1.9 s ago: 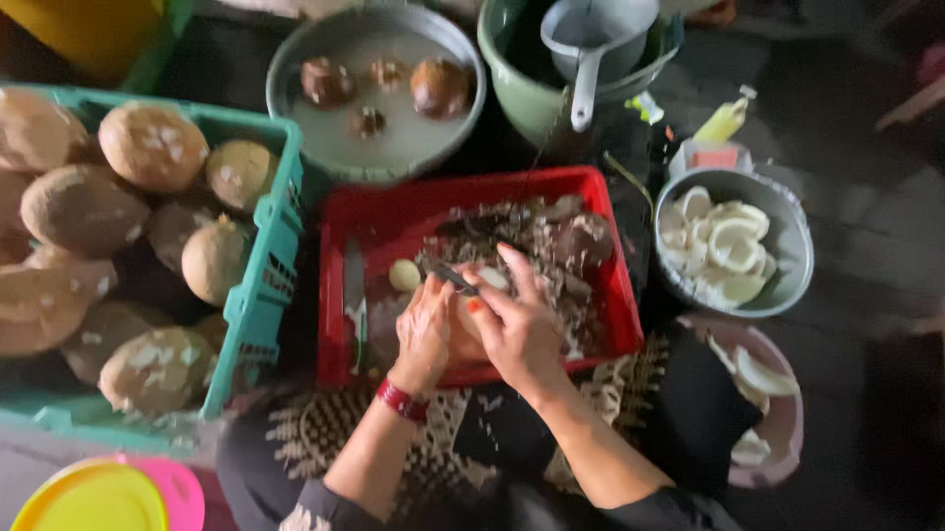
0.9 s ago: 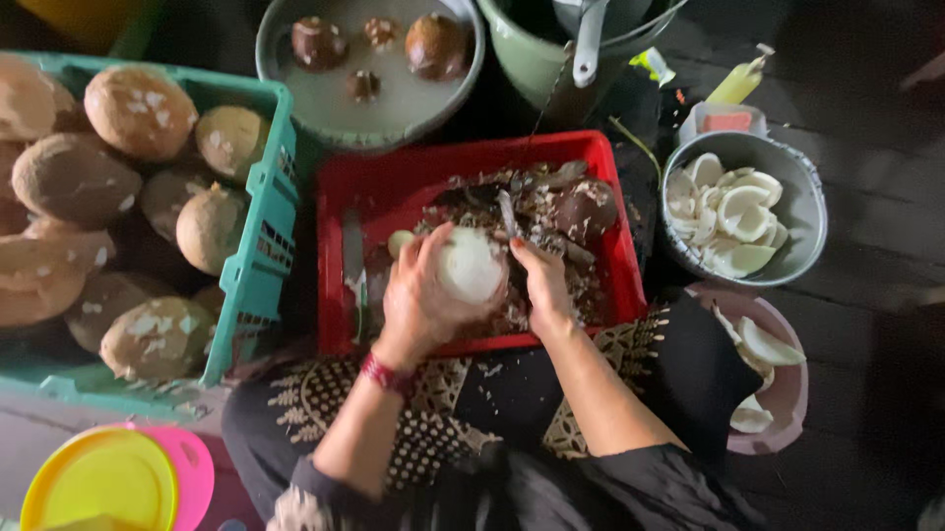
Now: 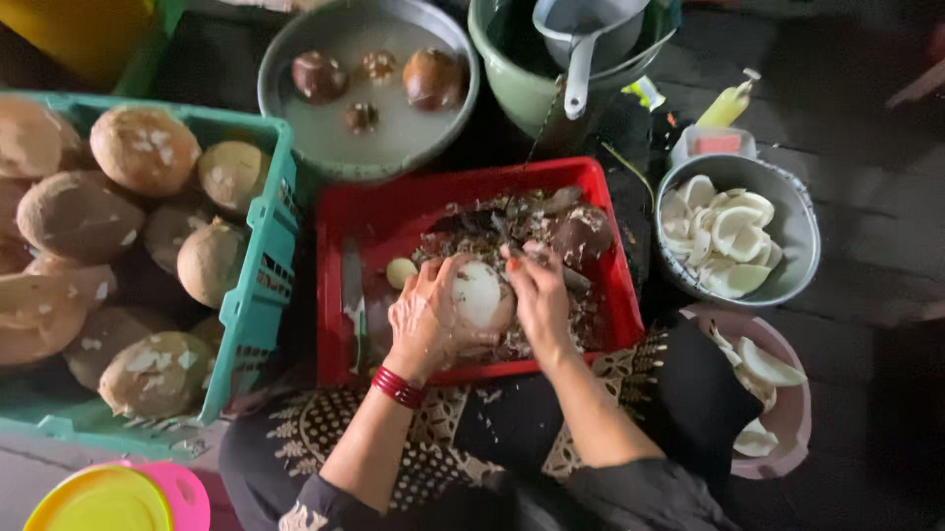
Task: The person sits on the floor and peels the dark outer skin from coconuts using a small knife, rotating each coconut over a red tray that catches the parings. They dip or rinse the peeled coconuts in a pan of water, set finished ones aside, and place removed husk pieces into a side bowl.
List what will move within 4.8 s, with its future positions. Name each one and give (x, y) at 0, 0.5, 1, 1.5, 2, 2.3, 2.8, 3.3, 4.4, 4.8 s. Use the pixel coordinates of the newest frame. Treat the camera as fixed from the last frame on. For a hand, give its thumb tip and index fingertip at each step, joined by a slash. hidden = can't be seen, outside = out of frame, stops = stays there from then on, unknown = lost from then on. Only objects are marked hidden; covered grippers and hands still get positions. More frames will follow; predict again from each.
small dark peeling knife: (506, 239) (502, 252) (502, 240) (508, 238) (460, 282) (467, 275) (501, 246) (515, 230) (497, 243) (487, 230)
left hand: (461, 294)/(460, 253) (498, 336)/(452, 281) (499, 334)/(443, 271) (491, 329)/(466, 260) (494, 321)/(462, 258) (489, 317)/(463, 253) (489, 333)/(465, 262) (479, 345)/(454, 263) (494, 328)/(453, 247) (491, 322)/(459, 258)
right hand: (500, 271)/(493, 256) (518, 275)/(507, 270) (514, 261)/(501, 257) (502, 264)/(490, 263) (492, 284)/(492, 274) (496, 282)/(495, 260) (492, 258)/(492, 255) (525, 254)/(514, 252) (506, 261)/(490, 259) (486, 268)/(473, 261)

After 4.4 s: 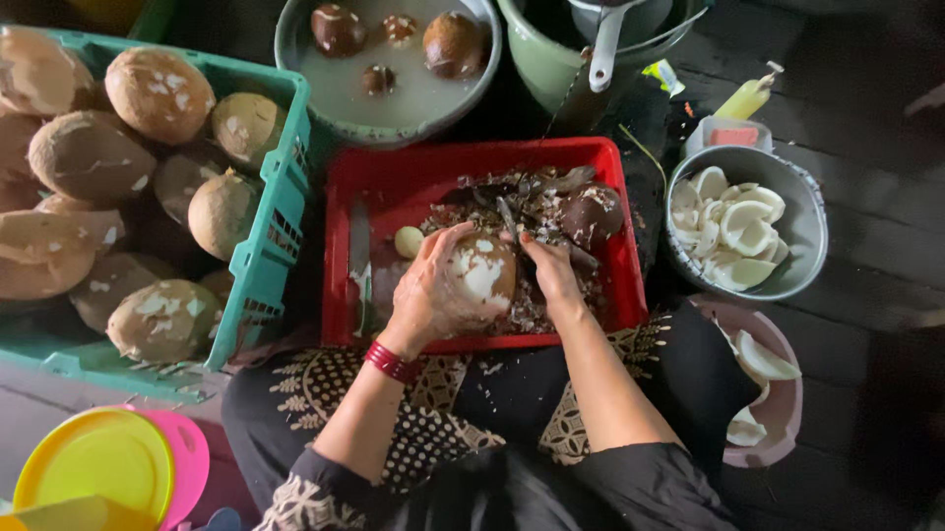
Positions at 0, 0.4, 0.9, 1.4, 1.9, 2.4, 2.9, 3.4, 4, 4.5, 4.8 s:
small dark peeling knife: (509, 223) (502, 208) (484, 252) (529, 212) (464, 266) (506, 222) (504, 238) (505, 210) (521, 210) (469, 263) (467, 260)
left hand: (503, 307)/(467, 223) (499, 301)/(472, 235) (494, 293)/(477, 231) (504, 310)/(474, 210) (491, 287)/(484, 224) (504, 313)/(490, 230) (504, 292)/(486, 225) (502, 306)/(479, 230) (505, 300)/(479, 211) (489, 282)/(480, 228) (493, 280)/(480, 225)
right hand: (517, 241)/(501, 239) (498, 246)/(485, 238) (501, 253)/(499, 236) (527, 256)/(516, 251) (500, 274)/(498, 256) (516, 260)/(507, 259) (506, 259)/(505, 232) (498, 236)/(486, 230) (524, 247)/(513, 242) (496, 260)/(490, 248) (501, 258)/(502, 248)

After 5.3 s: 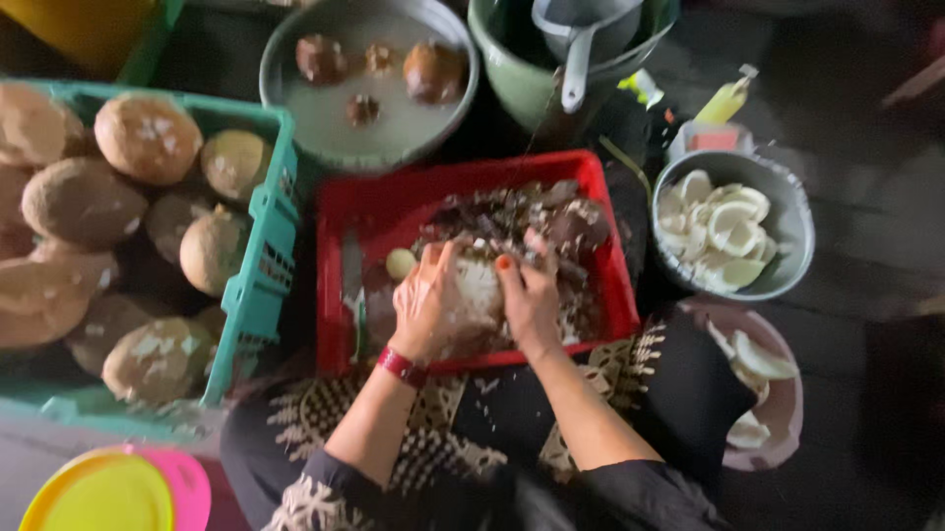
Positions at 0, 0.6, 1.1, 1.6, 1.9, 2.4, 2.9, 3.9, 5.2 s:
small dark peeling knife: (509, 251) (501, 236) (462, 288) (489, 233) (460, 264) (499, 226) (511, 230) (451, 265) (507, 243)
left hand: (490, 314)/(465, 244) (490, 323)/(452, 240) (477, 303)/(453, 251) (484, 311)/(439, 237) (481, 289)/(453, 249) (483, 315)/(433, 235) (479, 298)/(426, 240) (481, 305)/(458, 248) (491, 312)/(468, 246)
right hand: (491, 266)/(487, 266) (509, 248)/(500, 253) (481, 274)/(478, 258) (501, 256)/(490, 244) (474, 280)/(473, 261) (507, 251)/(495, 245) (516, 258)/(505, 251) (486, 273)/(485, 253) (496, 259)/(497, 246)

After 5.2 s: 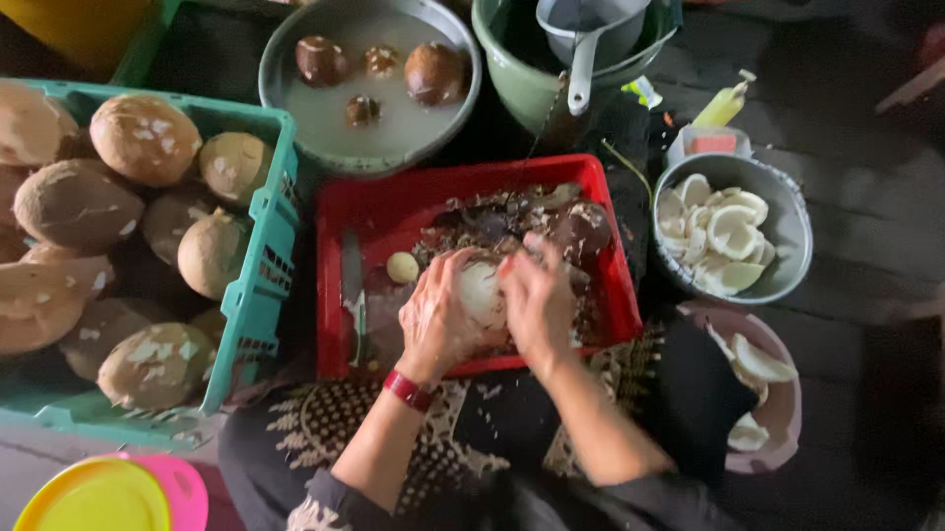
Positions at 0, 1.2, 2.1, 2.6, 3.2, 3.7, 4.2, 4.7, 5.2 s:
small dark peeling knife: (509, 246) (486, 253) (498, 237) (497, 249) (503, 227) (504, 229) (486, 236) (446, 258) (493, 238)
left hand: (494, 315)/(471, 249) (477, 324)/(464, 259) (491, 315)/(450, 250) (474, 294)/(466, 244) (486, 310)/(449, 242) (483, 318)/(454, 253) (497, 311)/(453, 245) (486, 319)/(453, 247) (471, 291)/(460, 238)
right hand: (499, 263)/(500, 249) (482, 286)/(480, 258) (512, 263)/(497, 255) (493, 257)/(496, 235) (510, 251)/(496, 244) (493, 260)/(488, 249) (484, 271)/(481, 254) (485, 261)/(481, 251) (486, 257)/(480, 242)

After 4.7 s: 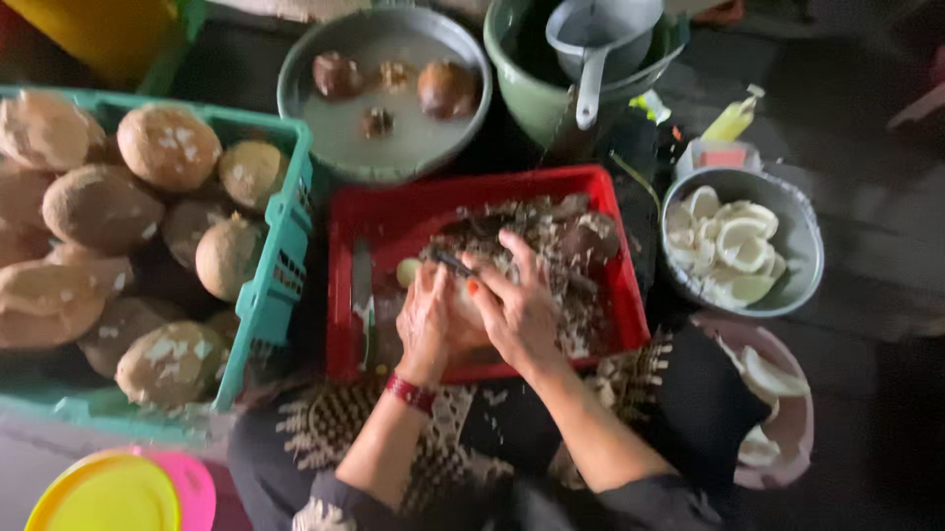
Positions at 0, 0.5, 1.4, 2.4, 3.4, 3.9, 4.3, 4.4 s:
small dark peeling knife: (456, 265) (504, 247) (520, 229) (529, 228) (497, 231) (491, 235) (498, 262) (451, 282)
left hand: (495, 327)/(464, 256) (480, 299)/(471, 246) (508, 317)/(469, 247) (490, 332)/(449, 244) (482, 344)/(456, 244) (498, 326)/(470, 260) (491, 312)/(470, 260) (482, 305)/(471, 258)
right hand: (495, 270)/(491, 260) (496, 266)/(491, 251) (519, 269)/(510, 260) (532, 256)/(526, 252) (514, 253)/(500, 243) (494, 272)/(493, 244) (500, 278)/(496, 255) (497, 286)/(486, 260)

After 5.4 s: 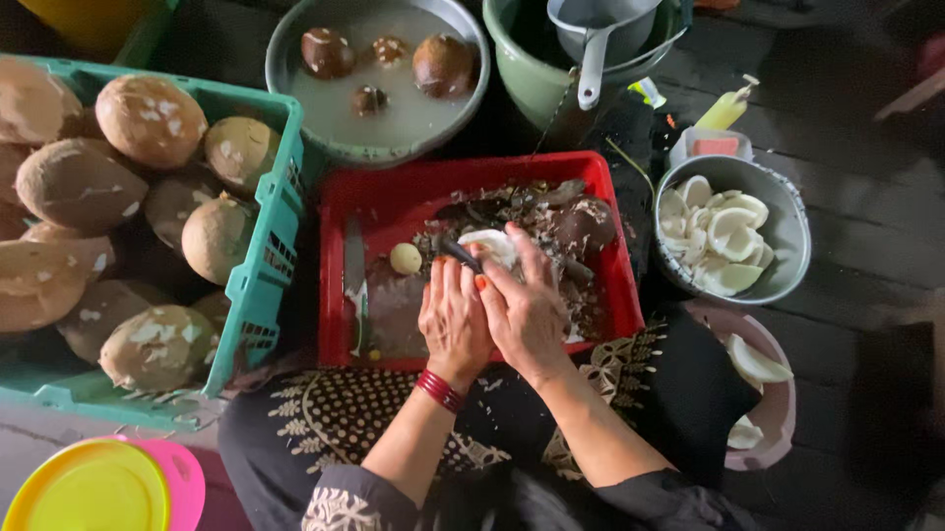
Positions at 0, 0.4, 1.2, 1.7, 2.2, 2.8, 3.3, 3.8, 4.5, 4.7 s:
small dark peeling knife: (462, 257) (517, 227) (460, 268) (516, 213) (502, 217) (505, 219) (471, 263) (519, 216) (505, 233) (515, 220)
left hand: (485, 298)/(476, 248) (483, 291)/(482, 250) (466, 283)/(452, 236) (470, 321)/(447, 229) (479, 314)/(438, 225) (473, 292)/(461, 249) (491, 288)/(469, 248) (498, 305)/(469, 250) (495, 314)/(432, 228) (488, 333)/(435, 241)
right hand: (500, 262)/(496, 237) (514, 255)/(516, 243) (493, 270)/(492, 251) (527, 244)/(512, 232) (514, 240)/(495, 229) (501, 257)/(499, 244) (496, 261)/(492, 238) (506, 236)/(505, 225) (520, 260)/(513, 252) (527, 242)/(515, 241)

